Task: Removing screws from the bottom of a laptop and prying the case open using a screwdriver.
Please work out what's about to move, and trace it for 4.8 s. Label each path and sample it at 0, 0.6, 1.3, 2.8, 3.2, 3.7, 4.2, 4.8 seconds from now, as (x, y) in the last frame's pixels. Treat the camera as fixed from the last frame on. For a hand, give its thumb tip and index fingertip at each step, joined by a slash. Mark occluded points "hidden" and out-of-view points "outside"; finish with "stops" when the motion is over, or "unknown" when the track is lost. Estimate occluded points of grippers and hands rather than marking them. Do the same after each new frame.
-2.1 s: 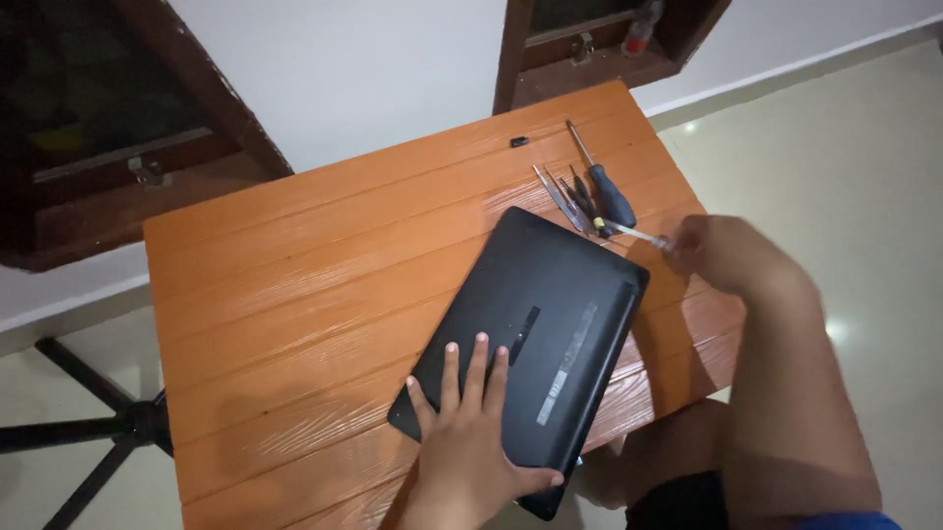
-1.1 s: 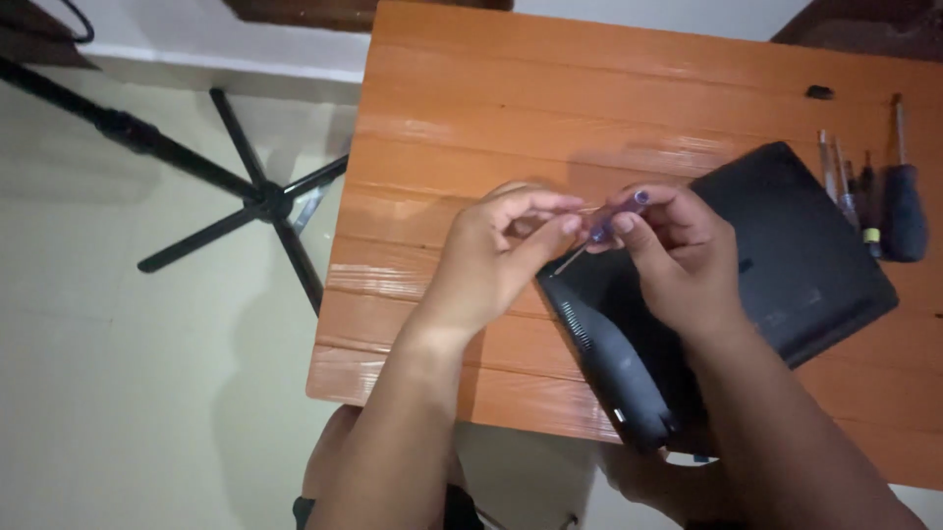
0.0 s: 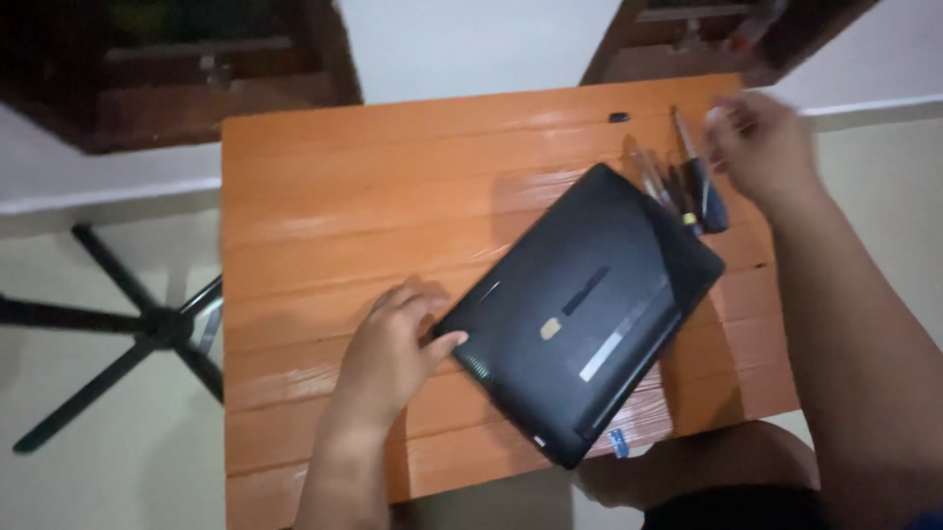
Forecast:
small purple-handled screwdriver: (716, 125) hidden hidden (667, 180) stops
small purple-handled screwdriver: (660, 188) (660, 188) (656, 197) (458, 271) (451, 277) (431, 284) (436, 293) (447, 306)
left hand: (463, 337)/(448, 304) (460, 339)/(446, 312) (458, 340)/(441, 312) (436, 275)/(434, 253) (441, 277)/(439, 256) (452, 282)/(450, 256) (455, 305)/(445, 279) (465, 313)/(471, 292)
right hand: (715, 114)/(712, 111) (643, 161)/(650, 168) (643, 171)/(648, 168) (472, 258)/(464, 261) (466, 268)/(456, 271) (457, 294)/(458, 301) (453, 294)/(471, 305) (457, 307)/(469, 322)

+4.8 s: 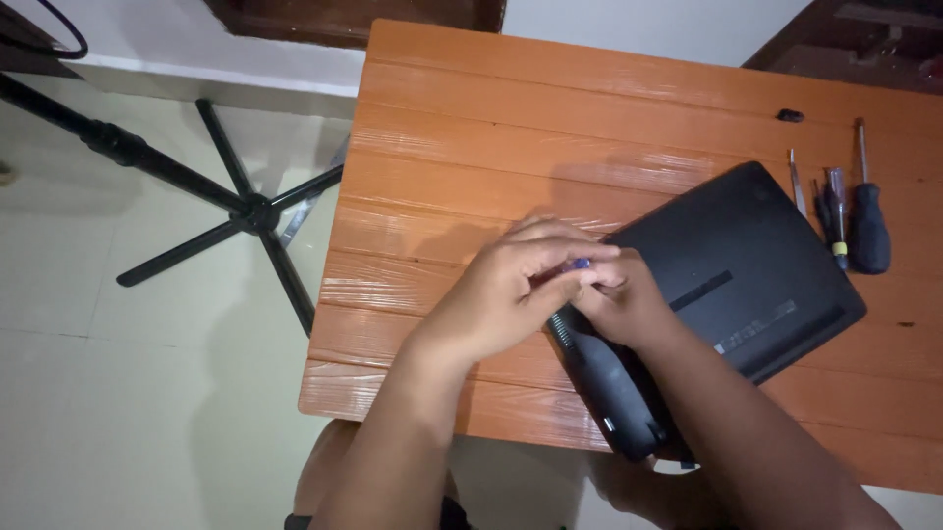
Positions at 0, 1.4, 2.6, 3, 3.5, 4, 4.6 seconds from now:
black laptop: (700, 306) (700, 306) (700, 306) (681, 319) stops
small purple-handled screwdriver: (581, 265) (570, 258) (558, 263) (563, 265) hidden hidden (559, 268)
left hand: (596, 278)/(612, 258) (583, 268)/(570, 251) (573, 281)/(568, 262) (556, 323)/(546, 277) (556, 326)/(544, 277) (542, 313)/(535, 281) (562, 293)/(563, 282)
right hand: (563, 272)/(567, 291) (550, 272)/(561, 277) (565, 260)/(566, 260) (607, 290)/(605, 290) (591, 281)/(604, 288) (571, 279)/(560, 282) (616, 277)/(631, 287)

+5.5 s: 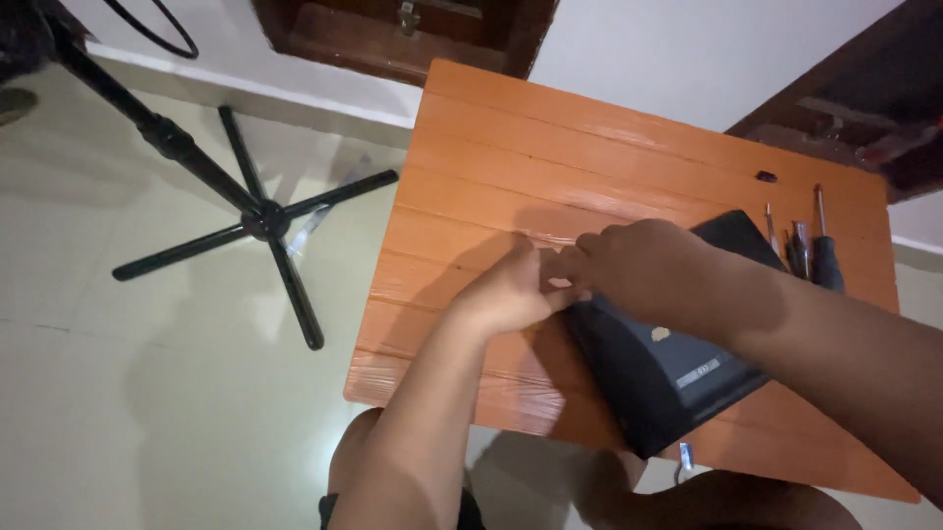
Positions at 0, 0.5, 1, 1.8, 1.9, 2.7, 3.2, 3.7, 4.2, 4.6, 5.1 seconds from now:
small purple-handled screwdriver: hidden hidden hidden hidden hidden hidden hidden (609, 274) (892, 286) (890, 304) (737, 300)
left hand: (574, 304)/(571, 291) (566, 307)/(569, 299) (589, 296)/(576, 288) (588, 300)/(578, 287) (595, 302)/(578, 290) (584, 309)/(572, 291) (581, 304)/(579, 289) (547, 305)/(571, 281) (545, 321)/(550, 315) (545, 339)/(547, 320) (563, 343)/(571, 305)
right hand: (596, 282)/(592, 276) (576, 289)/(598, 280) (608, 274)/(600, 281) (605, 287)/(617, 293) (614, 285)/(606, 280) (586, 294)/(601, 285) (591, 291)/(589, 285) (660, 274)/(619, 272) (927, 316)/(919, 310) (929, 320)/(911, 320) (766, 304)/(752, 300)

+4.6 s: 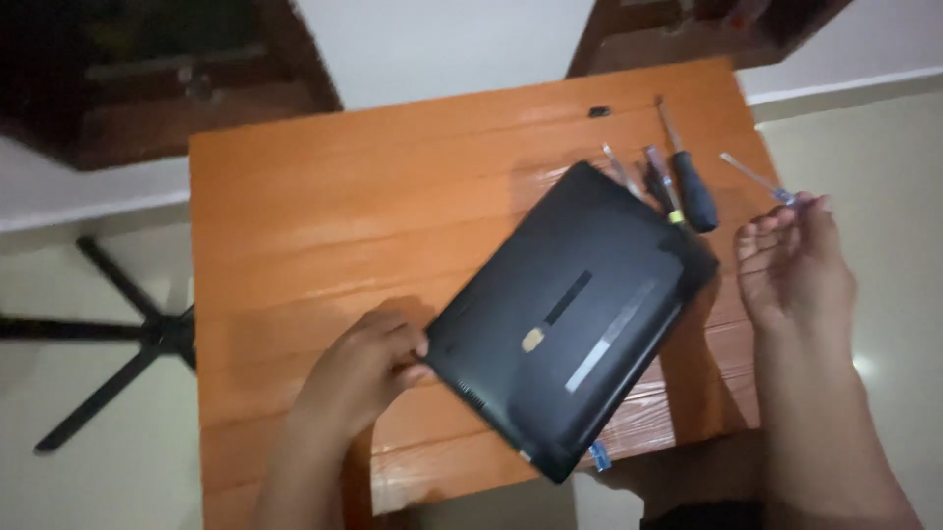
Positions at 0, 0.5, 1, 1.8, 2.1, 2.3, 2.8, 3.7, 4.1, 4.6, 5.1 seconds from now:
black laptop: (569, 319) (560, 312) (556, 303) (556, 303) (552, 307) (535, 316) (520, 337) (615, 319) (532, 323) (482, 322) (505, 337)
small purple-handled screwdriver: (778, 193) (605, 260) (496, 325) (479, 334) (470, 328) (442, 316) (544, 317) (718, 318) (631, 343) (780, 264) (761, 256)
left hand: (425, 376)/(417, 358) (437, 379)/(432, 335) (444, 372)/(426, 344) (444, 371)/(430, 334) (442, 370)/(427, 344) (440, 363)/(428, 335) (401, 347)/(416, 357) (537, 391)/(505, 346) (491, 365)/(426, 309) (540, 434)/(516, 329) (502, 475)/(535, 362)
right hand: (822, 198)/(803, 204) (632, 255)/(620, 254) (515, 309)/(512, 314) (498, 326)/(496, 325) (485, 321)/(481, 312) (447, 319)/(445, 299) (412, 325)/(459, 308) (769, 311)/(728, 288) (693, 329)/(650, 312) (773, 213)/(782, 230) (652, 185)/(664, 185)

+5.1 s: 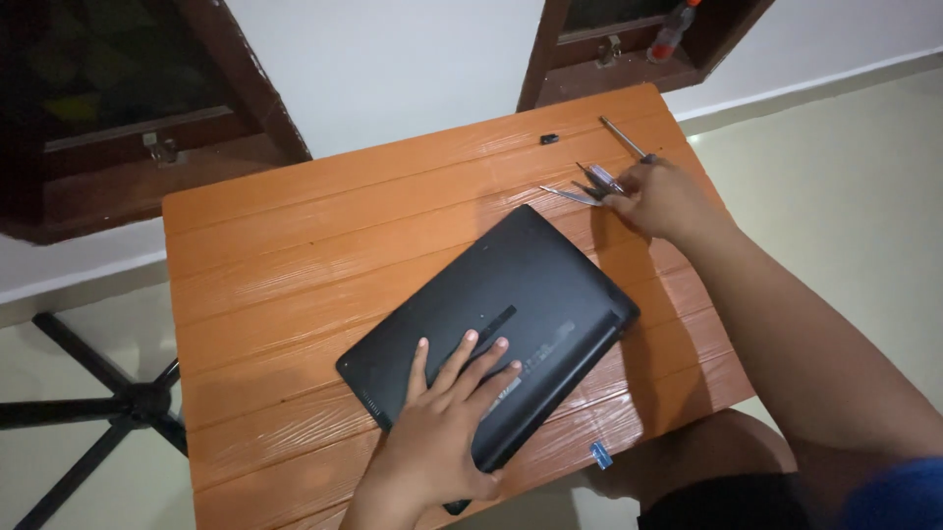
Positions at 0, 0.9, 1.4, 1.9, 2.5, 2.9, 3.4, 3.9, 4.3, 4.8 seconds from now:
black laptop: (488, 350) (491, 351) (492, 351) (490, 351) (502, 335) (515, 337) stops
small purple-handled screwdriver: (709, 250) (682, 241) (692, 224) hidden hidden hidden (393, 359) (389, 363) stops
large dark-handled screwdriver: (645, 158) (644, 167) (607, 174) (636, 183) stops
left hand: (501, 486)/(519, 370) (483, 482)/(518, 381) (485, 484)/(518, 380) (489, 484)/(519, 380) (429, 389)/(359, 350) (397, 399)/(394, 387) (392, 400)/(393, 372) stops
right hand: (604, 197)/(615, 196) (651, 180)/(658, 169) (576, 203)/(591, 194) (600, 186)/(607, 185) (612, 343)/(616, 287) (557, 246)/(547, 278) (376, 326)/(404, 354) (363, 344)/(392, 352) (361, 353)/(383, 359) (369, 362)/(390, 358)

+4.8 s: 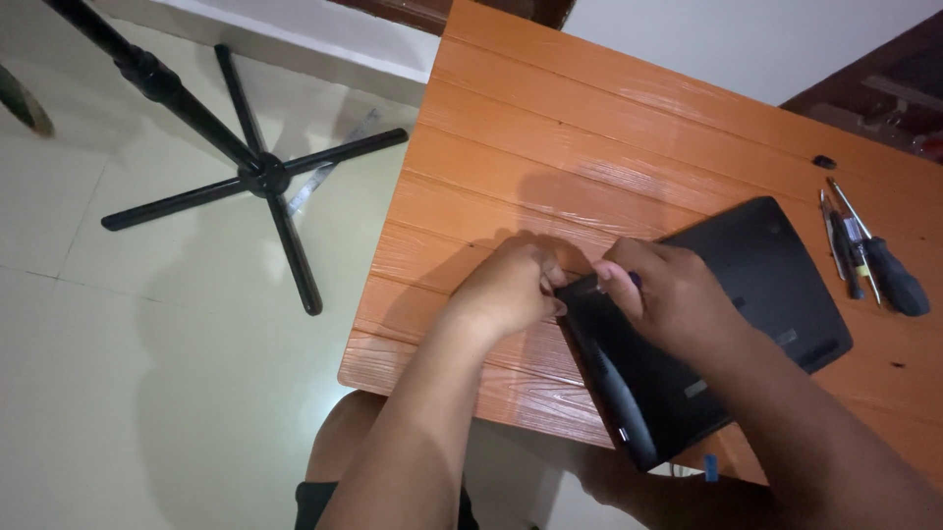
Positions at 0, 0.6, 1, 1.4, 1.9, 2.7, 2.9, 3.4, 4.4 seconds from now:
small purple-handled screwdriver: (604, 283) (597, 281) (581, 289) (606, 286) (609, 290) (578, 280) (600, 281) hidden hidden
left hand: (564, 317)/(565, 294) (591, 304)/(572, 299) (600, 309)/(584, 295) (592, 302)/(583, 294) (589, 307)/(586, 295) (600, 295)/(590, 290) (611, 295)/(578, 298) (599, 290)/(580, 298) (602, 292)/(587, 299)
right hand: (593, 268)/(603, 277) (571, 288)/(620, 272) (598, 279)/(628, 280) (598, 288)/(620, 289) (591, 299)/(607, 286) (613, 282)/(624, 278) (660, 298)/(589, 270) (589, 288)/(631, 284) (594, 286)/(615, 280)

